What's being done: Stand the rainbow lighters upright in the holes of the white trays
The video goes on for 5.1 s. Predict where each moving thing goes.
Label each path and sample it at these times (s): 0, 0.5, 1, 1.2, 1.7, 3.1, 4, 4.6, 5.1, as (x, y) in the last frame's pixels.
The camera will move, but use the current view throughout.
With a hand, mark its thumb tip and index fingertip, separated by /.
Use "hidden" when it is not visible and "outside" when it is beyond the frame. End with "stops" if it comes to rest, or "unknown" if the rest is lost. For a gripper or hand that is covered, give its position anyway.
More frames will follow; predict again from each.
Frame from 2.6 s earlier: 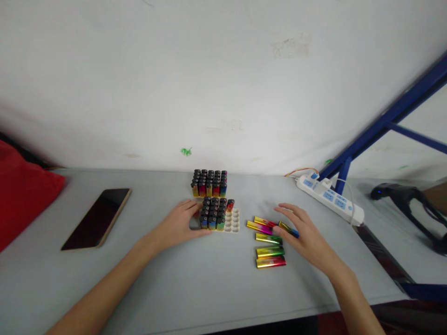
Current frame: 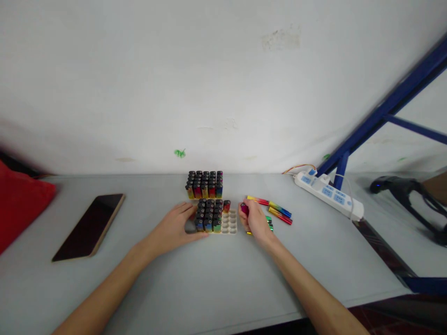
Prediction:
pink and gold lighter: (244, 208) (239, 205) (230, 210) (227, 211) stops
green and gold lighter: (267, 218) (267, 218) (267, 218) (267, 218) (267, 218) (253, 200) (253, 206) (233, 220) (229, 219)
right hand: (240, 196)/(245, 217) (238, 197)/(233, 208) (230, 212)/(228, 211) (225, 214)/(228, 215) (261, 207)/(262, 209) (248, 194)/(246, 198) (250, 191)/(250, 213) (229, 214)/(232, 218) (225, 219)/(227, 219)

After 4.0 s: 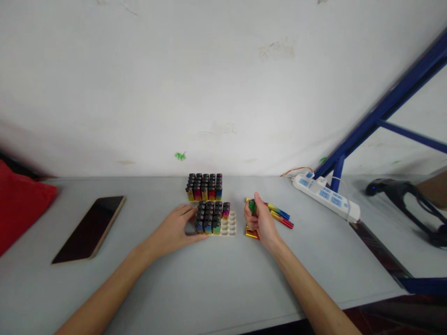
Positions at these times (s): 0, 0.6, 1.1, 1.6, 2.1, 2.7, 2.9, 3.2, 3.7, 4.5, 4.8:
green and gold lighter: (253, 207) (233, 222) (229, 220) (226, 217) (226, 217) (226, 217) (226, 217) (226, 217) (226, 217) hidden hidden
red and gold lighter: (257, 203) (257, 203) (257, 203) (257, 203) (258, 196) (258, 201) (256, 205) (253, 208) (244, 209) (226, 224) (226, 217)
right hand: (249, 193)/(250, 215) (229, 216)/(232, 220) (225, 221)/(227, 221) (259, 199)/(258, 195) (258, 197)/(259, 195) (250, 196)/(250, 207) (247, 199)/(255, 217) (244, 206)/(253, 220) (241, 207)/(241, 216) (222, 229)/(231, 227) (271, 203)/(271, 203)

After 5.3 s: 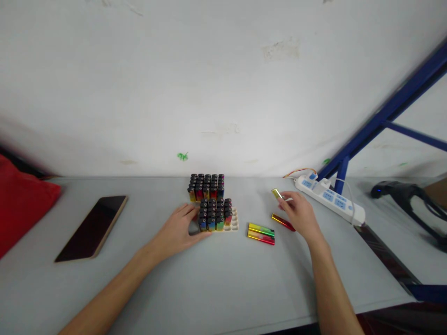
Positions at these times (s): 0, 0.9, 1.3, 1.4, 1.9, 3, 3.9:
blue and gold lighter: (281, 198) (249, 210) (250, 206) (252, 205) (256, 215) (237, 221) (226, 226)
right hand: (276, 197)/(277, 197) (242, 206)/(236, 212) (243, 203)/(239, 206) (244, 202)/(241, 209) (244, 210)/(254, 224) (236, 218)/(241, 228) (280, 221)/(281, 220)

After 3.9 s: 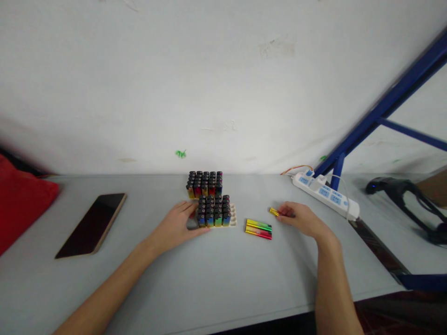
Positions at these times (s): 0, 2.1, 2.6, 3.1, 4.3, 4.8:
red and gold lighter: (279, 213) (234, 207) (230, 206) stops
red and gold lighter: (258, 233) (258, 233) (258, 233) (258, 224) (254, 200) (251, 205)
green and gold lighter: (259, 225) (259, 225) (259, 225) (249, 224) (249, 236) (249, 236)
right hand: (276, 217)/(278, 215) (231, 208)/(233, 213) (247, 218)/(245, 211) (251, 225)/(248, 226) (242, 197)/(247, 215) (239, 201)/(245, 215)

